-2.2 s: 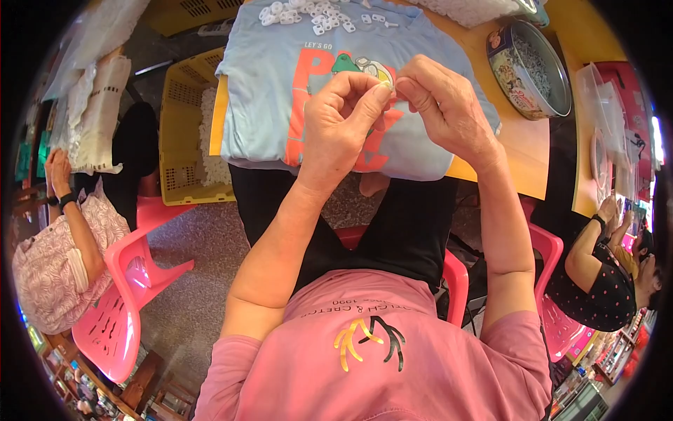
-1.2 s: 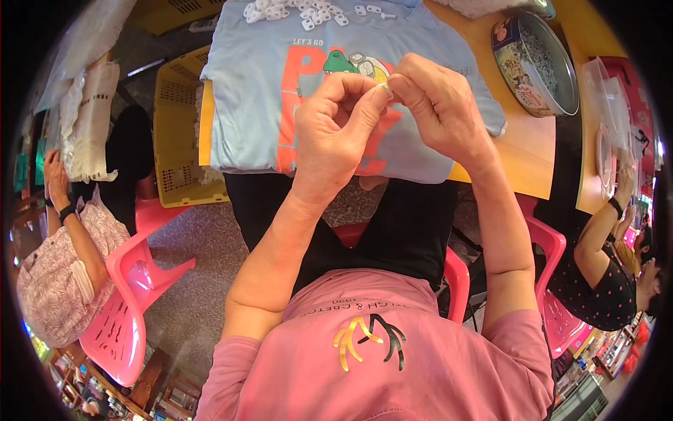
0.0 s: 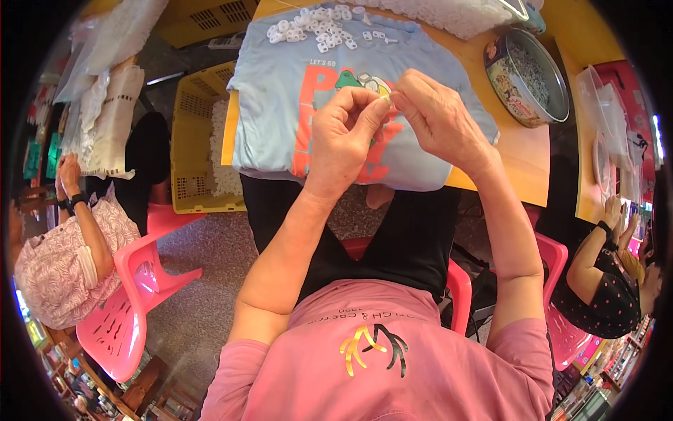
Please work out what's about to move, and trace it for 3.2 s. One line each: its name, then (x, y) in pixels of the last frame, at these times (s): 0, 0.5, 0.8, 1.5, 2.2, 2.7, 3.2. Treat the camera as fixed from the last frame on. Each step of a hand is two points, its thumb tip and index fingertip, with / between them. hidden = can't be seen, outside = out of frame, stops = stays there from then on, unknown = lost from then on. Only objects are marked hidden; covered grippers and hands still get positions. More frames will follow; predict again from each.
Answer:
right hand: (397, 100)/(408, 100) (389, 98)/(397, 100) (399, 99)/(411, 103) (393, 87)/(401, 95) (397, 100)/(403, 102) (397, 101)/(408, 104) (400, 83)/(404, 89)

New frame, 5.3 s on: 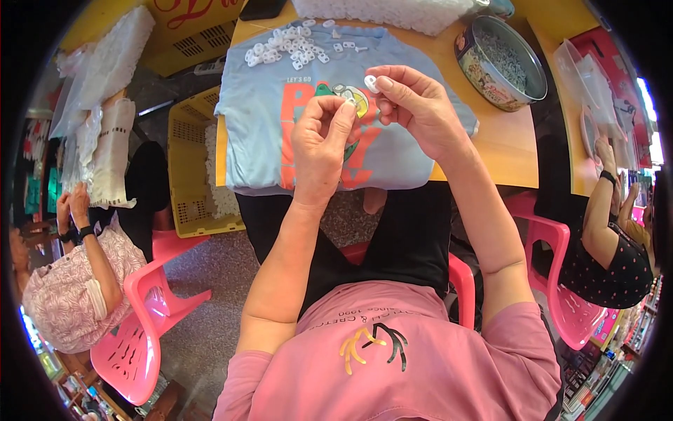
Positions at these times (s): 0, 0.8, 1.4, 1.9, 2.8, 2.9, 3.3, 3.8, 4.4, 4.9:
small white plastic piece: (350, 101) (352, 102) (350, 100) (350, 100) (346, 101) (347, 101) (351, 105) (338, 114) (328, 123) (327, 122)
small white plastic cap piece: (371, 83) (363, 93) (366, 88) (360, 91) (352, 97) (351, 97) (356, 98) (337, 104) (327, 115) (326, 117)
left hand: (349, 107)/(349, 108) (352, 106)/(352, 107) (350, 104)/(351, 106) (350, 105)/(350, 106) (348, 105)/(347, 108) (348, 105)/(348, 108) (343, 105)/(349, 108) (318, 115)/(343, 77) (315, 129)/(349, 85) (324, 126)/(360, 96)
right hand: (384, 79)/(368, 76) (372, 96)/(367, 85) (374, 93)/(370, 80) (370, 95)/(366, 82) (361, 103)/(356, 91) (361, 103)/(357, 91) (366, 99)/(360, 89) (353, 101)/(336, 96) (346, 110)/(328, 107) (345, 112)/(332, 117)

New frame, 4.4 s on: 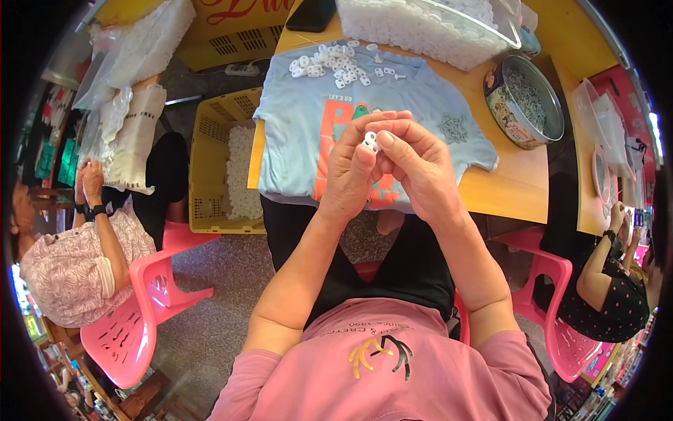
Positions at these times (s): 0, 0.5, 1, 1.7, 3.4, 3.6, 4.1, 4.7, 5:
small white plastic piece: (370, 145) (370, 144) (374, 149) (229, 130) hidden hidden hidden hidden hidden
small white plastic cap piece: (370, 138) (370, 140) (375, 147) (229, 128) hidden hidden hidden hidden hidden
left hand: (361, 150)/(391, 112) (370, 149)/(401, 124) (385, 154)/(402, 131) (342, 113)/(361, 93) (358, 118)/(375, 101) (359, 119)/(375, 103) (378, 122)/(381, 121) (368, 130)/(370, 122) (373, 130)/(376, 125)
right hand: (388, 135)/(371, 130) (386, 137)/(373, 139) (390, 148)/(378, 142) (303, 43)/(292, 41) (310, 81)/(309, 77) (315, 84)/(314, 79) (390, 113)/(382, 110) (395, 129)/(393, 123) (459, 159)/(462, 153)

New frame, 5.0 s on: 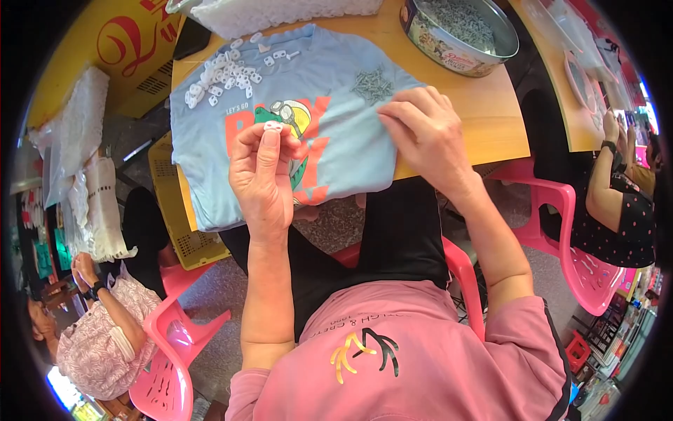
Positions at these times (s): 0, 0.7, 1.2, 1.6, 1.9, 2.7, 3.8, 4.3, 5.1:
small white plastic piece: (273, 126) (275, 126) (277, 126) (279, 124) (281, 123) (287, 121) (283, 121) (282, 122) (293, 124)
small metal pin: hidden hidden hidden hidden hidden (292, 111) (285, 115) (290, 118) (298, 125)
left hand: (269, 133)/(271, 125) (272, 134)/(274, 127) (272, 134)/(274, 127) (275, 133)/(275, 126) (278, 130)/(279, 124) (286, 129)/(287, 124) (285, 130)/(286, 128) (282, 124)/(288, 122) (291, 130)/(293, 126)
right hand: (389, 119)/(390, 111) (387, 126)/(384, 116) (341, 91)/(337, 86) (336, 87)/(335, 80) (317, 86)/(313, 83) (301, 104)/(297, 111) (288, 115)/(294, 117) (289, 113)/(296, 116) (306, 124)/(321, 114)

